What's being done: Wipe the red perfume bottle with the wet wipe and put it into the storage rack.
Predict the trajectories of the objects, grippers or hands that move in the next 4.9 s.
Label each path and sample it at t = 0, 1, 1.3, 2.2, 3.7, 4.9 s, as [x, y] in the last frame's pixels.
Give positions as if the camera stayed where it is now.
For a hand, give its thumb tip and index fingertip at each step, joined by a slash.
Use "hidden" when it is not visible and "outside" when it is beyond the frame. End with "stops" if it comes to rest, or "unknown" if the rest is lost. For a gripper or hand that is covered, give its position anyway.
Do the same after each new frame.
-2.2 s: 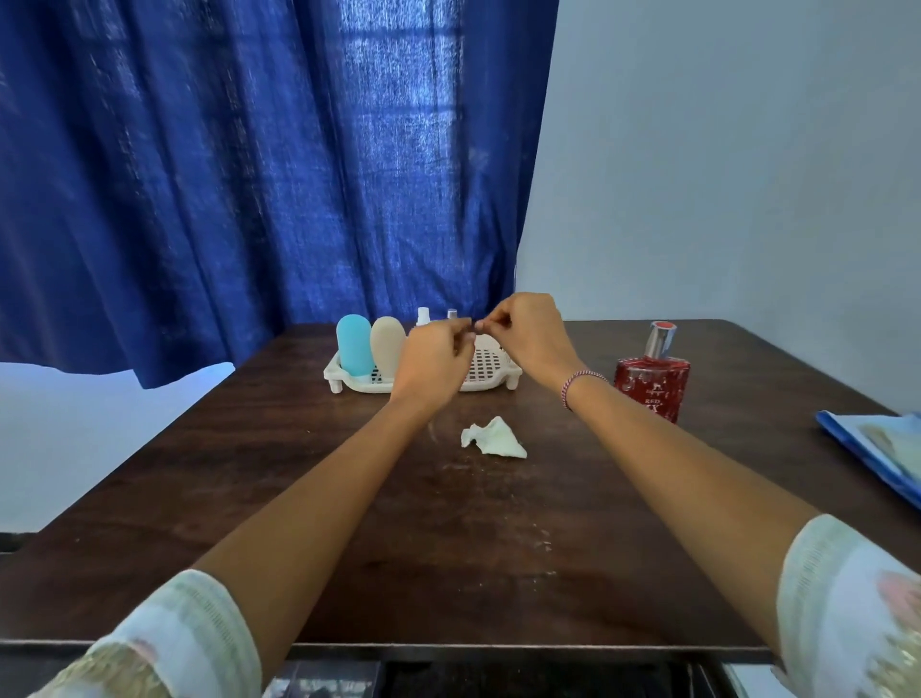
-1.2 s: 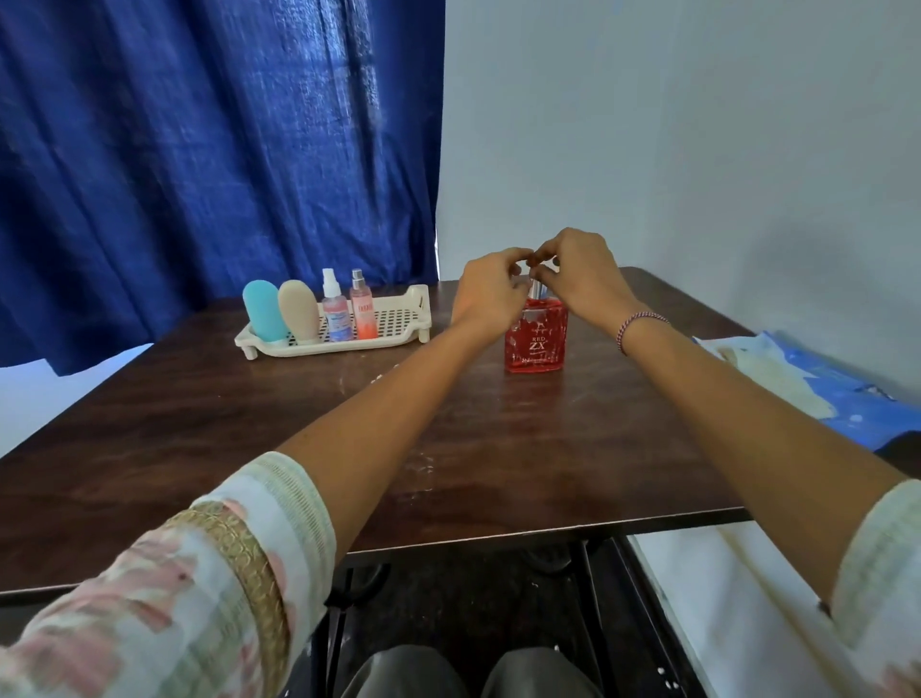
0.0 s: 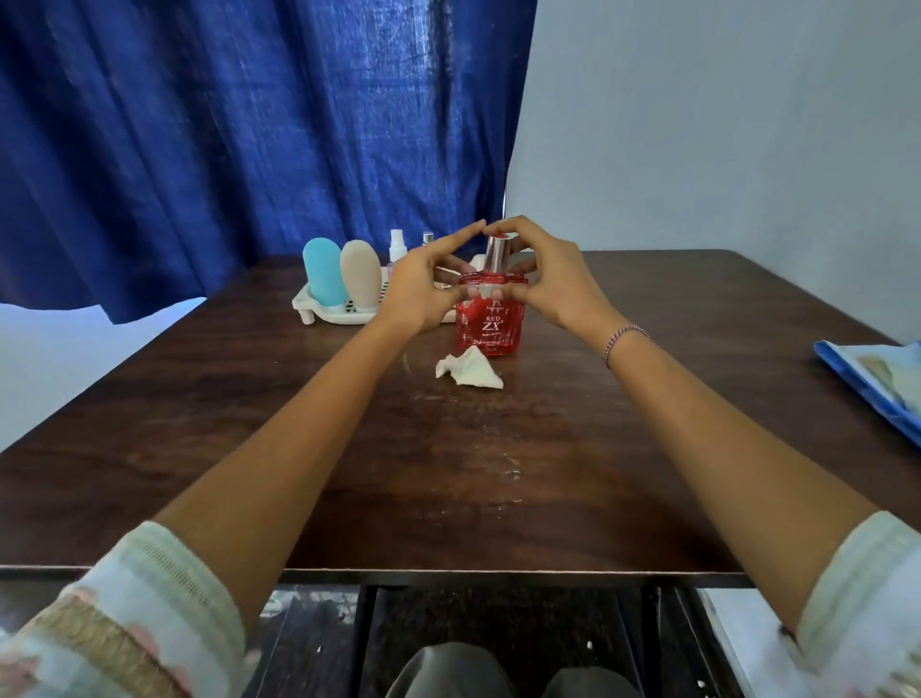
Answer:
red perfume bottle: [491, 308] [477, 311] [471, 312] [469, 315] [459, 330] [460, 324]
crumpled white wet wipe: [469, 370] [469, 370] [469, 370] [535, 259] [469, 303] [472, 296]
left hand: [479, 291]/[478, 218] [465, 267]/[476, 261] [473, 276]/[479, 266] [469, 267]/[474, 251] [464, 264]/[468, 256] [464, 265]/[463, 258]
right hand: [492, 296]/[485, 235] [512, 244]/[519, 223] [470, 323]/[478, 333] [535, 253]/[546, 257] [468, 304]/[458, 281] [474, 285]/[466, 274]

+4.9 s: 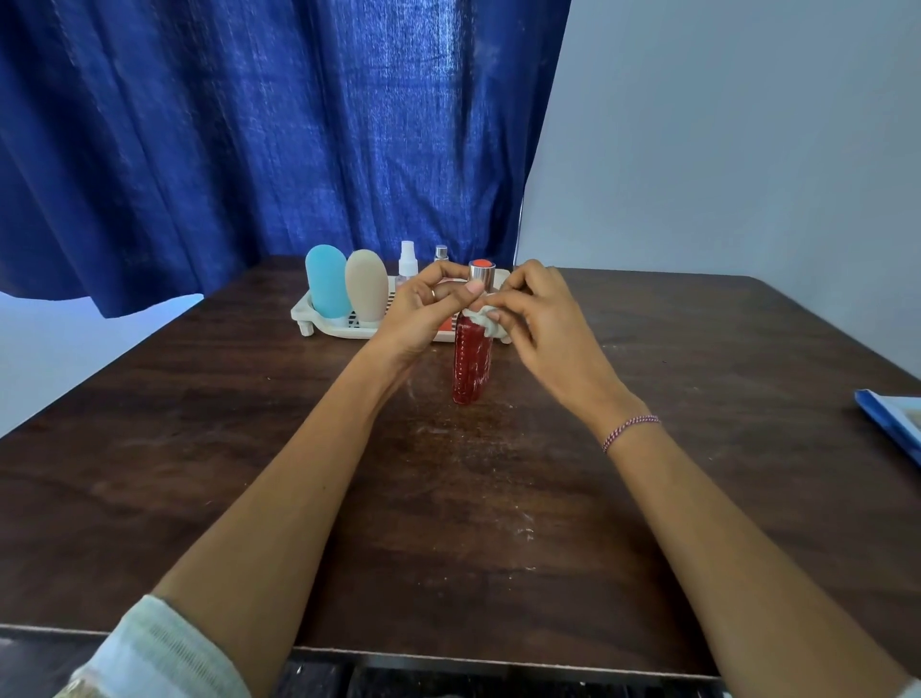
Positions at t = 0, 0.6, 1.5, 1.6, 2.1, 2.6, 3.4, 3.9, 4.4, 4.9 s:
crumpled white wet wipe: [488, 322] [480, 329] [518, 315] [507, 313] [513, 315] [501, 310] [511, 316] [507, 312] [492, 303] [471, 316]
left hand: [481, 287]/[480, 280] [482, 284]/[488, 281] [475, 286]/[496, 287] [476, 287]/[497, 286] [475, 287]/[496, 284] [469, 279]/[486, 277] [450, 273]/[472, 276] [450, 273]/[474, 276] [445, 272]/[468, 274] [448, 276]/[473, 281]
right hand: [491, 310]/[482, 297] [483, 324]/[472, 308] [523, 300]/[517, 286] [513, 299]/[503, 285] [515, 300]/[512, 285] [486, 310]/[493, 290] [526, 313]/[512, 299] [510, 309]/[506, 303] [499, 305]/[495, 275] [470, 323]/[467, 293]

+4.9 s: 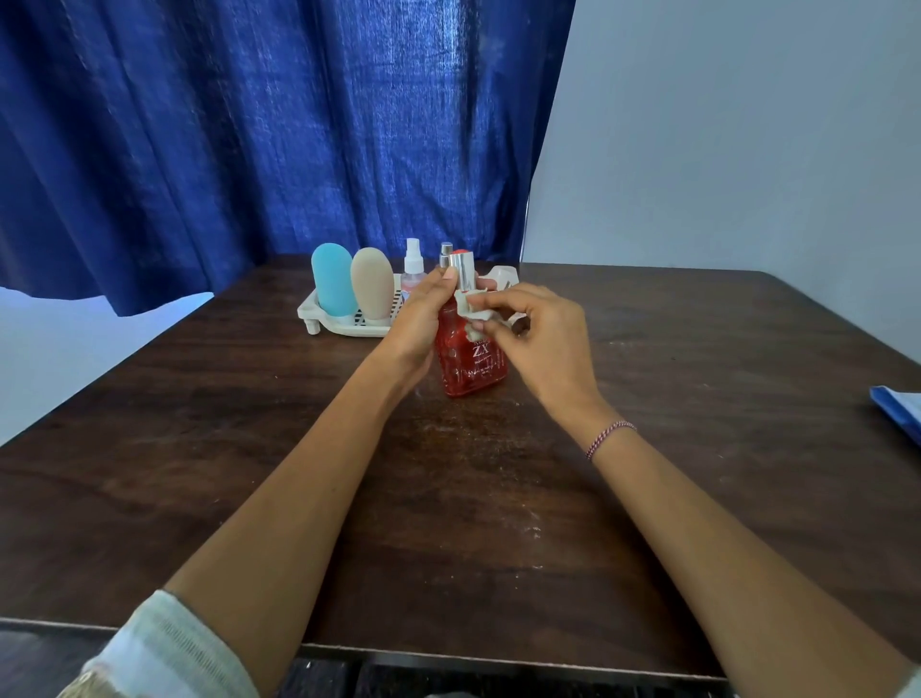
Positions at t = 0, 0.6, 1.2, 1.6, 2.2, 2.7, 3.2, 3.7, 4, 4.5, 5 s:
red perfume bottle: [466, 345] [462, 344] [463, 350] [461, 363] [467, 321] [465, 320] [461, 325] [461, 331] stops
crumpled white wet wipe: [476, 312] [476, 322] [459, 322] [456, 342] [453, 373] [449, 385] [459, 367] [464, 378] [478, 377] [471, 387] [487, 372]
right hand: [476, 320]/[473, 289] [481, 335]/[474, 301] [467, 334]/[461, 307] [465, 346]/[460, 332] [454, 369]/[449, 352] [453, 386]/[445, 368] [459, 369]/[454, 348] [467, 380]/[463, 364] [475, 381]/[484, 365] [472, 394]/[477, 374] [485, 379]/[488, 362]

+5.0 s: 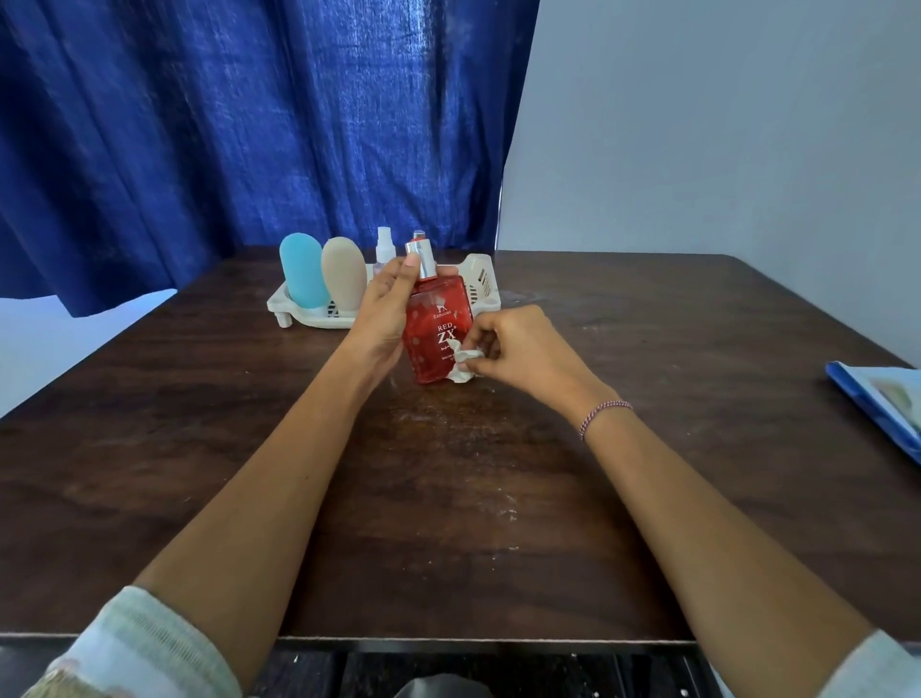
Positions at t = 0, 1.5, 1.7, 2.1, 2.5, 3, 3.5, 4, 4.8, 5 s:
red perfume bottle: [437, 322] [446, 326] [450, 329] [450, 329] [450, 333] [452, 339] [451, 330] [461, 338] stops
crumpled white wet wipe: [462, 360] [477, 332] [490, 305] [488, 316] [465, 328] [456, 319] [484, 343] [458, 306] [496, 298] [494, 301]
left hand: [418, 253]/[438, 261] [434, 256]/[451, 259] [440, 258]/[456, 261] [440, 259]/[458, 261] [449, 262]/[466, 264] [449, 260]/[462, 268] [446, 260]/[456, 264] [458, 267]/[472, 269] [453, 267]/[471, 271] [451, 271]/[469, 286]
right hand: [460, 367]/[463, 350] [474, 335]/[477, 316] [485, 314]/[491, 294] [483, 325]/[490, 304] [460, 335]/[471, 320] [457, 322]/[456, 305] [480, 343]/[478, 324] [467, 307]/[458, 288] [486, 305]/[493, 294] [483, 306]/[492, 298]

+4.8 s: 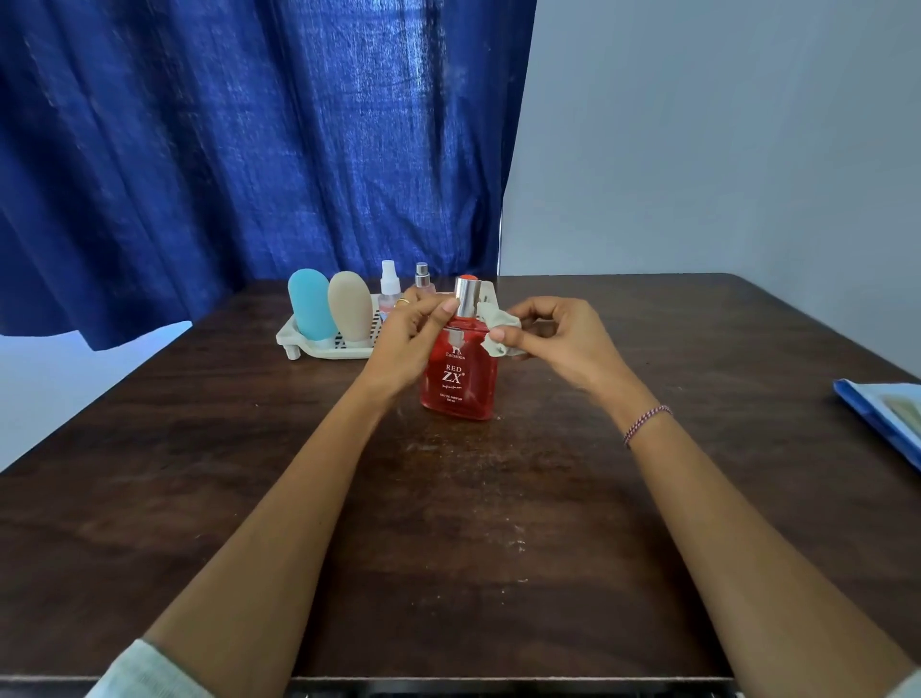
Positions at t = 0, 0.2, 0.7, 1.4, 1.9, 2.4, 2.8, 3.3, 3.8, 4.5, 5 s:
red perfume bottle: [460, 363] [460, 364] [477, 368] [462, 344] [448, 346] [422, 323] [402, 306] [390, 311] [399, 309] stops
crumpled white wet wipe: [498, 327] [496, 330] [497, 328] [489, 320] [466, 320] [424, 342] [404, 365] [436, 349] [416, 366] [442, 366] [440, 350]
left hand: [456, 298]/[473, 301] [454, 301]/[472, 315] [482, 324]/[442, 285] [487, 333]/[450, 291] [442, 299]/[445, 287] [407, 288]/[423, 298] [385, 276]/[432, 306] [363, 272]/[409, 279] [368, 275]/[430, 280] [362, 260]/[435, 261] [363, 258]/[432, 251]
right hand: [489, 334]/[495, 323] [485, 335]/[494, 327] [488, 328]/[486, 323] [483, 318]/[470, 309] [459, 323]/[457, 297] [441, 350]/[420, 333] [416, 375]/[392, 337] [436, 351]/[439, 323] [425, 358]/[416, 345] [446, 355]/[435, 335] [454, 338]/[439, 318]

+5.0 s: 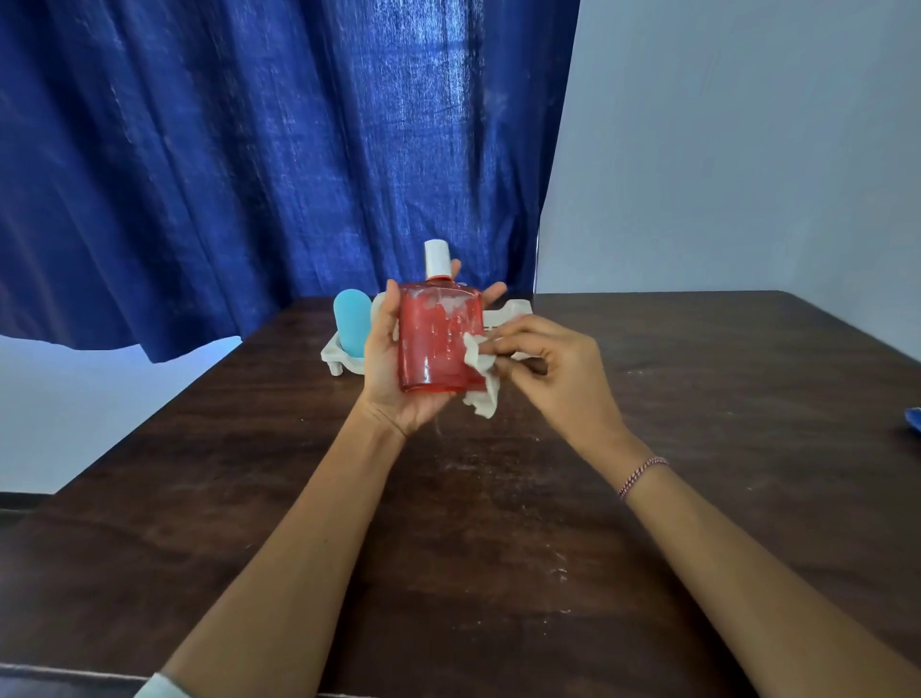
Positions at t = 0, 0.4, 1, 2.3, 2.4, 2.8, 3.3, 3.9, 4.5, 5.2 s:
red perfume bottle: [440, 331] [467, 343] [443, 341] [455, 337] [453, 336] [471, 358] [470, 337] [479, 381] [481, 384] [474, 357]
crumpled white wet wipe: [481, 371] [505, 343] [480, 354] [450, 393] [449, 392] [510, 330] [421, 405] [488, 335] [487, 327] [518, 322]
left hand: [408, 281]/[473, 274] [436, 293]/[494, 293] [406, 294]/[471, 293] [433, 297]/[495, 309] [430, 295]/[489, 308] [455, 304]/[513, 321] [448, 306]/[497, 335] [468, 312]/[516, 336] [472, 307]/[526, 338] [475, 307]/[528, 308]
right hand: [494, 360]/[480, 340] [507, 329]/[502, 303] [504, 377]/[467, 334] [457, 400]/[453, 370] [458, 397]/[452, 371] [510, 331]/[516, 300] [443, 409]/[426, 387] [499, 334]/[492, 306] [493, 330]/[490, 304] [527, 324]/[521, 308]

